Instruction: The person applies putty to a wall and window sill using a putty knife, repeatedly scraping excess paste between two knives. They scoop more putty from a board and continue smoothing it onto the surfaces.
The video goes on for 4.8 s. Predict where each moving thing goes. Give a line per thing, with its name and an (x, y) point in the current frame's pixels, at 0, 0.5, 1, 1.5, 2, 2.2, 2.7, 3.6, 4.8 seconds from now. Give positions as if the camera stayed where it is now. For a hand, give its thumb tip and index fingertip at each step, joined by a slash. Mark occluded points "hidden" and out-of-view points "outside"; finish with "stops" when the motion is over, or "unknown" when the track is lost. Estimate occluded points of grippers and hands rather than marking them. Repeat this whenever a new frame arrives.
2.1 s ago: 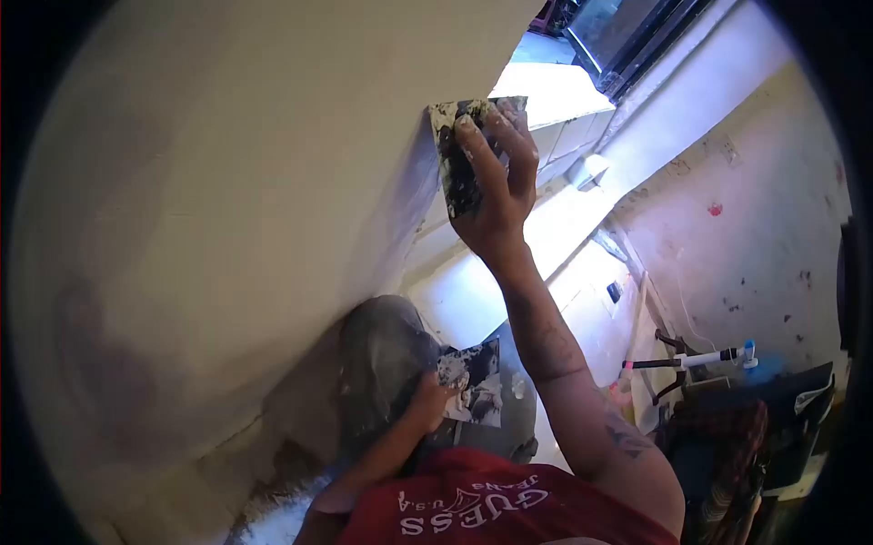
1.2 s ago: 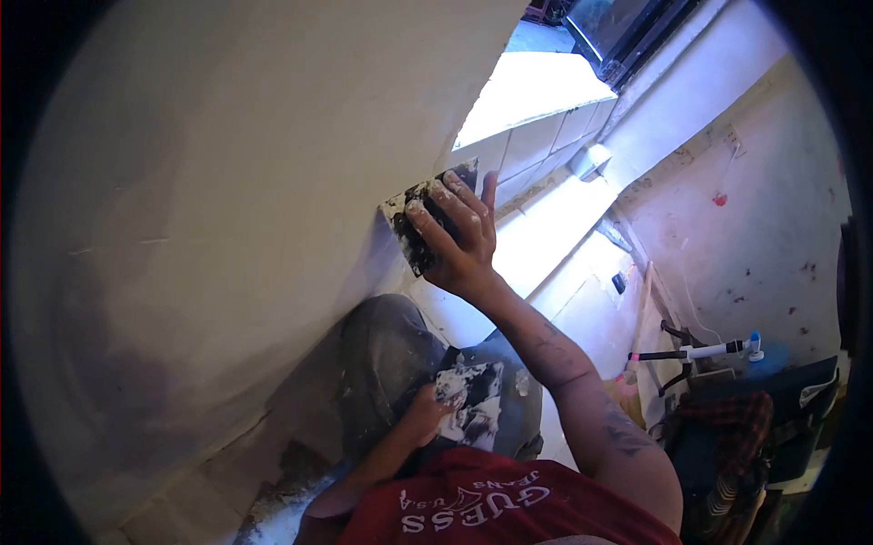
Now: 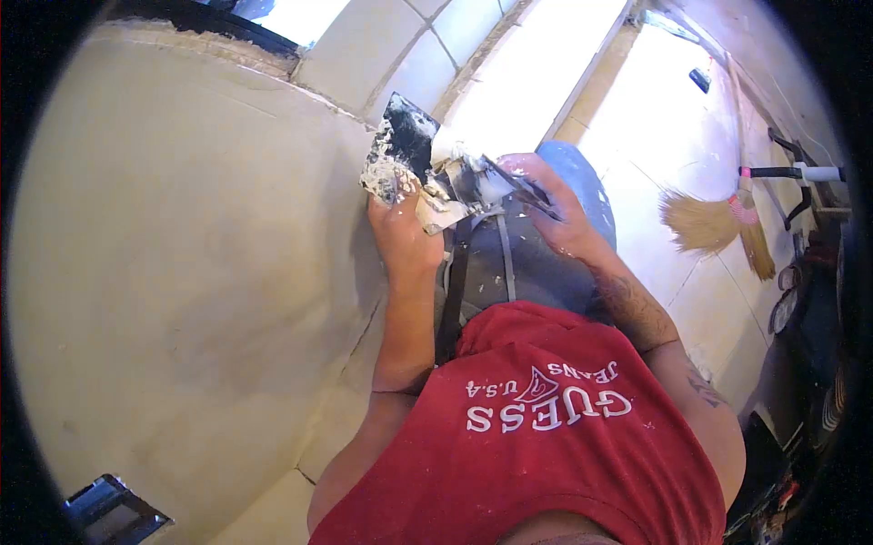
metal putty blade: (518, 188) (527, 114) (535, 135) (590, 142) (547, 158) (529, 170) stops
putty-laden metal blade: (416, 166) (421, 195) (442, 209) (448, 170) (431, 141) (425, 144) stops
left hand: (415, 180)/(398, 158) (405, 210)/(399, 189) (412, 229)/(406, 213) (443, 173)/(445, 161) (425, 147)/(425, 136) (422, 153)/(421, 141) (422, 159)/(419, 145) (425, 163)/(422, 146) (432, 168)/(429, 148)
right hand: (521, 204)/(504, 166) (544, 142)/(529, 96) (541, 162)/(534, 119) (596, 189)/(585, 129) (568, 193)/(551, 138) (544, 207)/(528, 151) (548, 225)/(537, 167) (545, 212)/(531, 156) (547, 212)/(537, 158)

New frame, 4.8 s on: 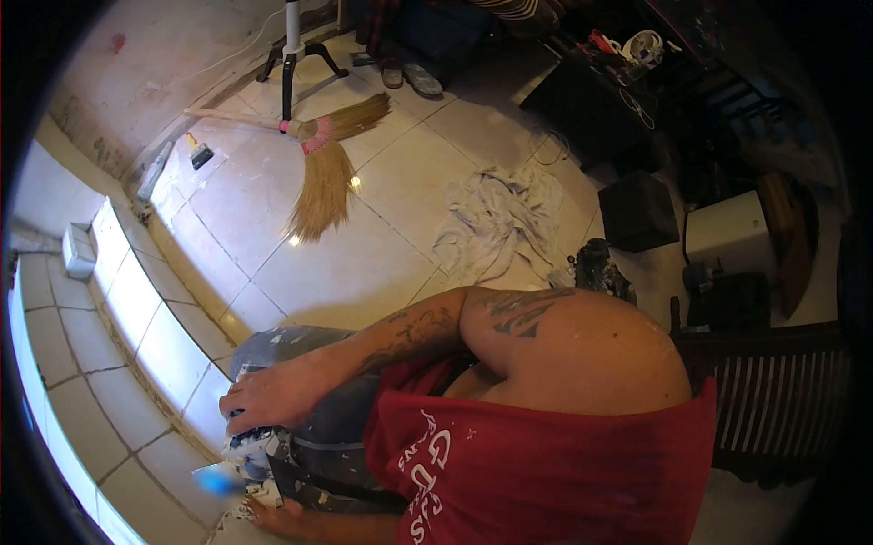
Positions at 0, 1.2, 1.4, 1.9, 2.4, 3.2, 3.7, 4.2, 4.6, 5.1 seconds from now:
metal putty blade: (254, 441) (258, 458) (248, 460) (228, 468) (257, 472) (230, 469) (237, 434) (252, 475) (283, 475) (242, 440)
putty-laden metal blade: (237, 485) (257, 506) (254, 503) (256, 495) (254, 480) (231, 493) (236, 523) (251, 486) (226, 502) (248, 508)
left hand: (253, 482)/(237, 478) (269, 513)/(249, 513) (265, 514)/(246, 513) (258, 508)/(243, 504) (245, 489)/(240, 483) (227, 508)/(221, 505) (247, 534)/(235, 533) (239, 492)/(231, 485) (223, 512)/(212, 509) (248, 521)/(234, 518)
right hand: (281, 426)/(240, 432) (278, 427)/(240, 461) (262, 430)/(227, 467) (227, 436)/(212, 475) (255, 446)/(246, 474) (244, 457)/(226, 480) (243, 418)/(228, 450) (248, 444)/(246, 477) (277, 444)/(277, 477) (243, 415)/(228, 448)

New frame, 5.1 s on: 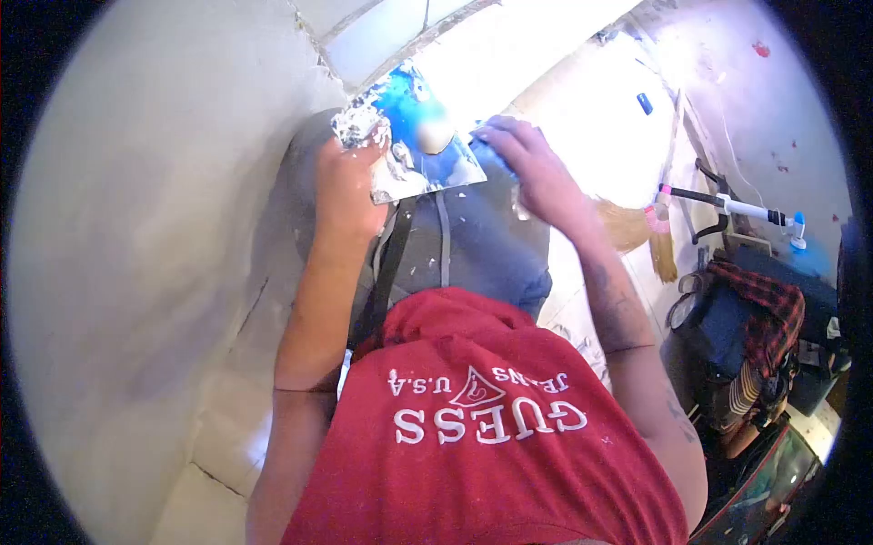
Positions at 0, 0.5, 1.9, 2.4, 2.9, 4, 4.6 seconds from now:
metal putty blade: (491, 153) (467, 188) (485, 172) (457, 160) (535, 161) (452, 169) (432, 68)
putty-laden metal blade: (406, 139) (372, 135) (405, 143) (373, 129) (364, 177) (348, 146) (360, 192)
left hand: (383, 132)/(383, 108) (367, 131)/(362, 118) (377, 144)/(381, 129) (373, 132)/(367, 117) (334, 181)/(331, 156) (335, 148)/(332, 126) (346, 206)/(348, 181)
right hand: (522, 164)/(488, 133) (504, 211)/(450, 191) (512, 193)/(477, 152) (502, 195)/(447, 161) (549, 194)/(532, 136) (493, 193)/(443, 157) (442, 87)/(423, 44)

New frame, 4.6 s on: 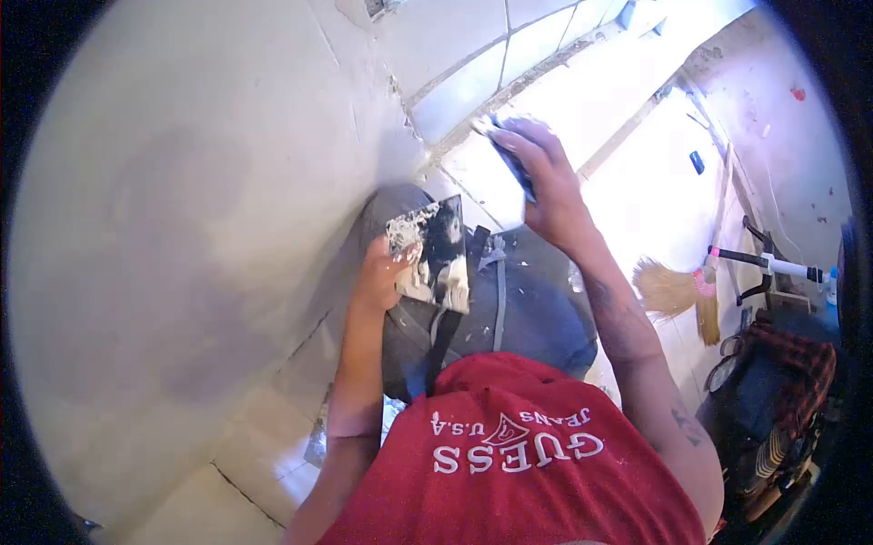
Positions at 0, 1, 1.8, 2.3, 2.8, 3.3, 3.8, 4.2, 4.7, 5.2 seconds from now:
metal putty blade: (506, 155) (449, 126) (446, 126) (434, 125) (405, 97) (425, 68) (439, 113) (403, 81) (412, 32) (417, 117)
putty-laden metal blade: (431, 253) (404, 276) stops
left hand: (417, 264)/(421, 241) (387, 258)/(404, 232) (378, 246)/(403, 238) (375, 244)/(400, 247) (373, 246)/(396, 249) (371, 241)/(396, 243) (371, 250)/(395, 236) (380, 265)/(397, 244) (381, 263)/(398, 244) (376, 260)/(399, 239)
right hand: (514, 171)/(500, 134) (434, 147)/(426, 130) (430, 147)/(421, 133) (418, 147)/(405, 134) (390, 126)/(371, 112) (407, 96)/(395, 79) (418, 137)/(411, 121) (385, 111)/(365, 96) (384, 66)/(363, 35) (404, 142)/(385, 131)

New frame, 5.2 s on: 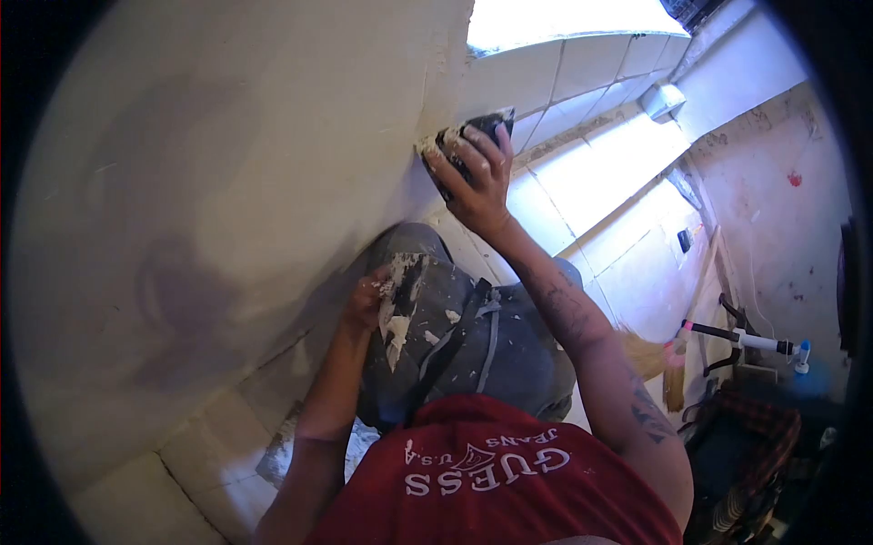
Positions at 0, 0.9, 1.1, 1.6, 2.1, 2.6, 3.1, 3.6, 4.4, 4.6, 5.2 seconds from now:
metal putty blade: (461, 150) (572, 301) (553, 299) (570, 166) (480, 85) (475, 41) (490, 120) (456, 119) (536, 307) (550, 297) (545, 298)
putty-laden metal blade: (401, 302) (480, 255) (476, 254) (466, 288) (467, 293) (468, 296) (470, 298) (436, 327) (470, 271) (463, 264) (441, 269)
left hand: (379, 283)/(406, 268) (471, 256)/(467, 238) (474, 256)/(470, 240) (454, 283)/(456, 271) (458, 286)/(465, 271) (458, 288)/(467, 274) (462, 285)/(471, 268) (406, 325)/(417, 308) (453, 271)/(448, 246) (464, 259)/(461, 243) (435, 263)/(434, 248)
right hand: (440, 171)/(429, 155) (574, 316)/(565, 286) (561, 313)/(537, 294) (580, 193)/(569, 134) (445, 109)/(433, 81) (450, 75)/(437, 33) (456, 143)/(449, 123) (431, 141)/(419, 127) (546, 320)/(523, 293) (569, 315)/(548, 287) (567, 314)/(539, 287)

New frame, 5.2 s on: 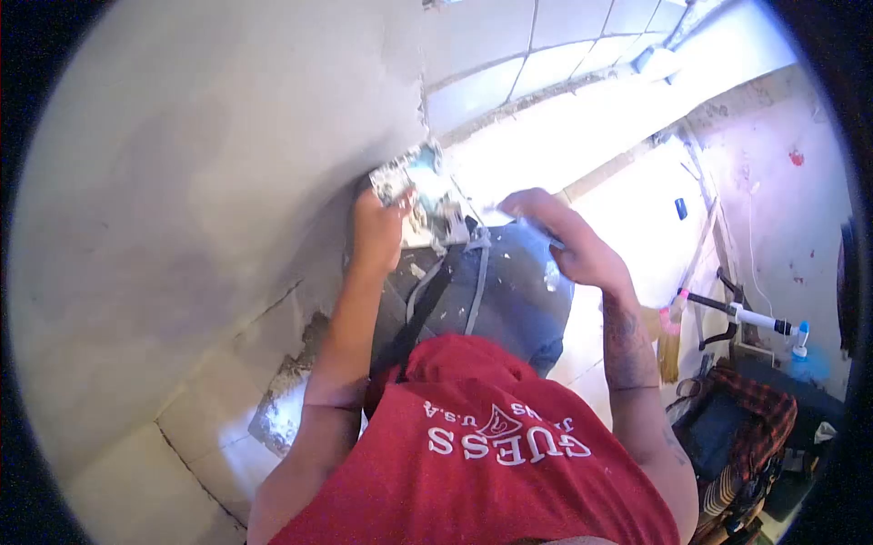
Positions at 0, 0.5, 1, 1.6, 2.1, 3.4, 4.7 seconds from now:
metal putty blade: (518, 221) (452, 70) (452, 105) (439, 114) (441, 79) (527, 208) (539, 222)
putty-laden metal blade: (420, 199) (401, 242) (403, 242) (400, 241) (401, 241) (439, 191) (441, 196)
left hand: (414, 193)/(414, 180) (391, 241)/(392, 226) (386, 241)/(386, 224) (387, 238)/(388, 220) (387, 239)/(388, 220) (422, 198)/(420, 181) (430, 197)/(426, 179)
right hand: (543, 239)/(510, 207) (440, 90)/(429, 61) (437, 122)/(428, 102) (428, 134)/(413, 119) (415, 99)/(408, 83) (529, 246)/(529, 184) (550, 246)/(537, 207)

